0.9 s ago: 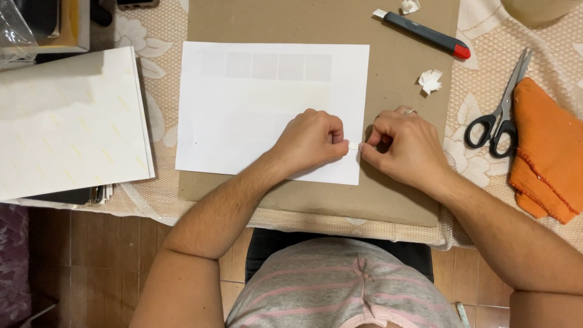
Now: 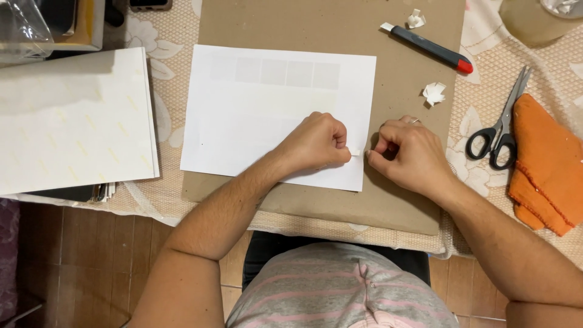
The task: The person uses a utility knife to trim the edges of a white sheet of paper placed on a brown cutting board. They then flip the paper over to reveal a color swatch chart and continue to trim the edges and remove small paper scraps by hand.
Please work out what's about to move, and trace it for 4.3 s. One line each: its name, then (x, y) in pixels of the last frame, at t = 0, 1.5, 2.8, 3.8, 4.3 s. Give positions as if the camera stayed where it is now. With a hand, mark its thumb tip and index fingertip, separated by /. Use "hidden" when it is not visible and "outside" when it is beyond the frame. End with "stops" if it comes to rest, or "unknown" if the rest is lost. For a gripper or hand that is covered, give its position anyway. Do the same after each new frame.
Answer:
small white paper strip: (357, 153) (346, 146) (351, 153) (334, 124) (384, 133)
left hand: (343, 151)/(335, 159) (331, 148)/(325, 155) (342, 148)/(333, 156) (319, 126)/(315, 128) (368, 137)/(350, 135)
right hand: (370, 156)/(381, 157) (366, 152)/(380, 157) (365, 153)/(375, 145) (369, 148)/(371, 137) (384, 143)/(381, 115)

